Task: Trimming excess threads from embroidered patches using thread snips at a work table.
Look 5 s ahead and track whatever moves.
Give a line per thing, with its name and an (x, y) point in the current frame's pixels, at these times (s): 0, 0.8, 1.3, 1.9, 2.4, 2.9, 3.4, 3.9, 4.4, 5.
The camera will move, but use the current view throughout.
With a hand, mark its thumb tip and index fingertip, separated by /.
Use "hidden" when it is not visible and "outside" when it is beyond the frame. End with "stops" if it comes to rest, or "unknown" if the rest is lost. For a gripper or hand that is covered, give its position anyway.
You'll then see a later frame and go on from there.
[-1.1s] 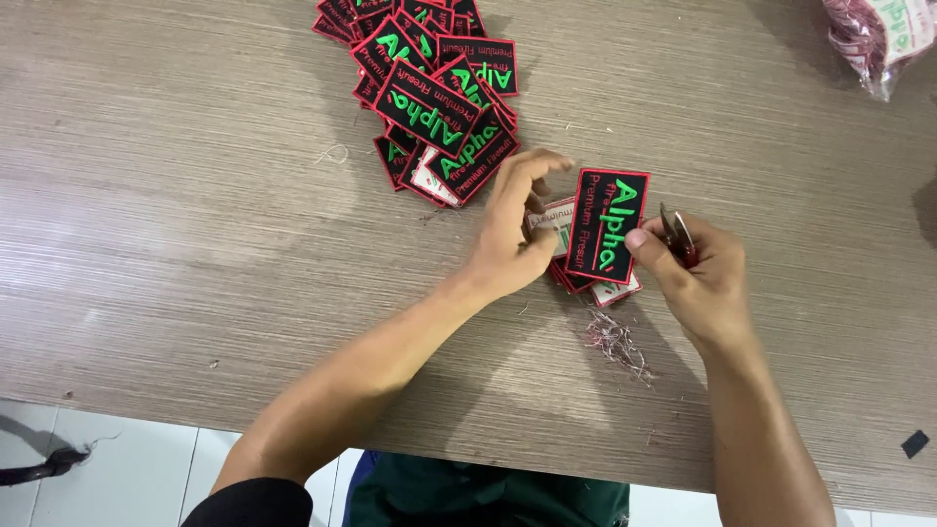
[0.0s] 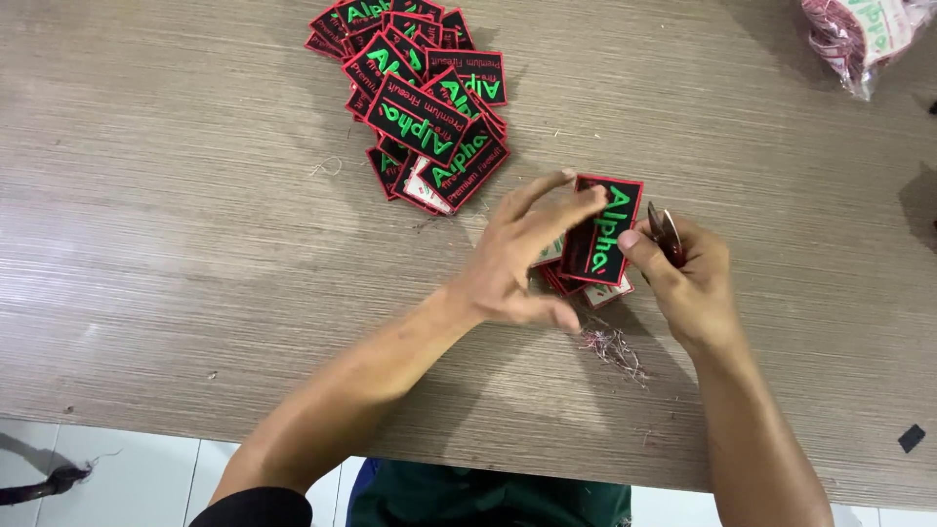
black and red embroidered Alpha patch with white backing: (602, 230) (582, 209) (585, 217) (455, 123) (448, 132) stops
black and red embroidered Alpha patch with white backing: (550, 247) (550, 247) (550, 247) (550, 247) (585, 232) (580, 244) (593, 247) (593, 266) (588, 269) (564, 267)
red-handled metal thread snips: (665, 234) (654, 221) (655, 217) (631, 230) (642, 222) (634, 221) (630, 229) (606, 251) (605, 264) (657, 254)
left hand: (570, 341)/(598, 199) (543, 188)/(574, 162) (564, 205)/(572, 176) (502, 169)/(449, 114) (580, 253)/(580, 187) (577, 235)/(582, 208) (569, 242)/(575, 213) (571, 245)/(574, 244) (573, 251)/(584, 237) (574, 238)/(582, 225)
right hand: (624, 232)/(627, 246) (625, 216)/(628, 219) (625, 218)/(638, 200) (595, 233)/(622, 203) (601, 215)/(614, 219) (621, 213)/(624, 220) (597, 223)/(616, 219) (600, 237)/(605, 230) (604, 239)/(610, 237) (611, 268)/(652, 216)

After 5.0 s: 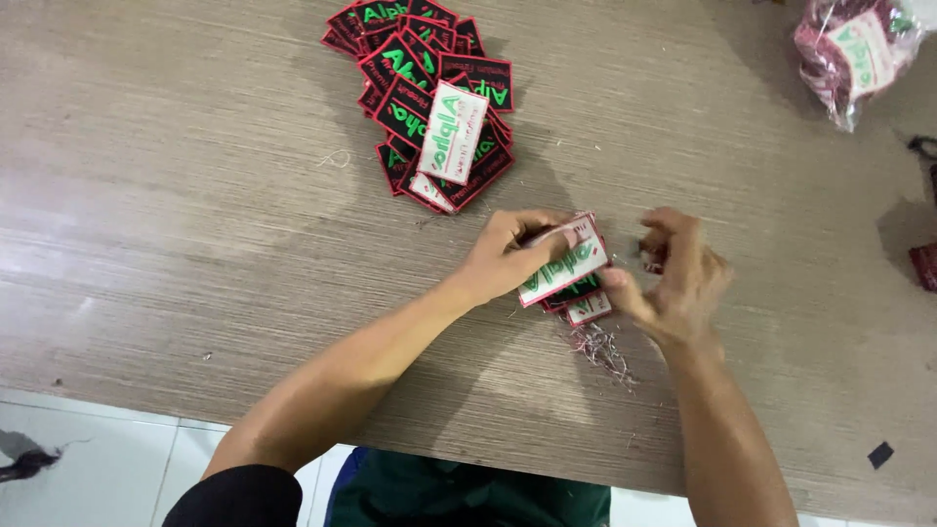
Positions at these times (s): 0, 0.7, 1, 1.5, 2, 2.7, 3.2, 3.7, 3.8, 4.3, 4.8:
black and red embroidered Alpha patch with white backing: (562, 261) (531, 275) (548, 250) (585, 245) (600, 235) (630, 243) (612, 230) (579, 217) (576, 217) (540, 231) (542, 240)
red-handled metal thread snips: (650, 259) (635, 248) (643, 250) (625, 234) (618, 237) (636, 248) (634, 257) (618, 243) (615, 240) (618, 235) (621, 254)
left hand: (571, 240)/(579, 228) (577, 254)/(590, 246) (566, 228)/(567, 206) (558, 229)/(557, 197) (562, 233)/(545, 212) (580, 235)/(553, 202) (520, 181)/(539, 187) (568, 222)/(554, 237) (575, 219)/(551, 237) (553, 241)/(573, 220) (560, 248)/(545, 228)
right hand: (604, 270)/(647, 224) (608, 244)/(643, 245) (611, 253)/(647, 241) (606, 230)/(639, 225) (599, 233)/(629, 233) (604, 238)/(627, 227) (605, 236)/(605, 243) (601, 229)/(596, 250) (594, 229)/(594, 249) (580, 232)/(606, 213) (612, 265)/(605, 254)

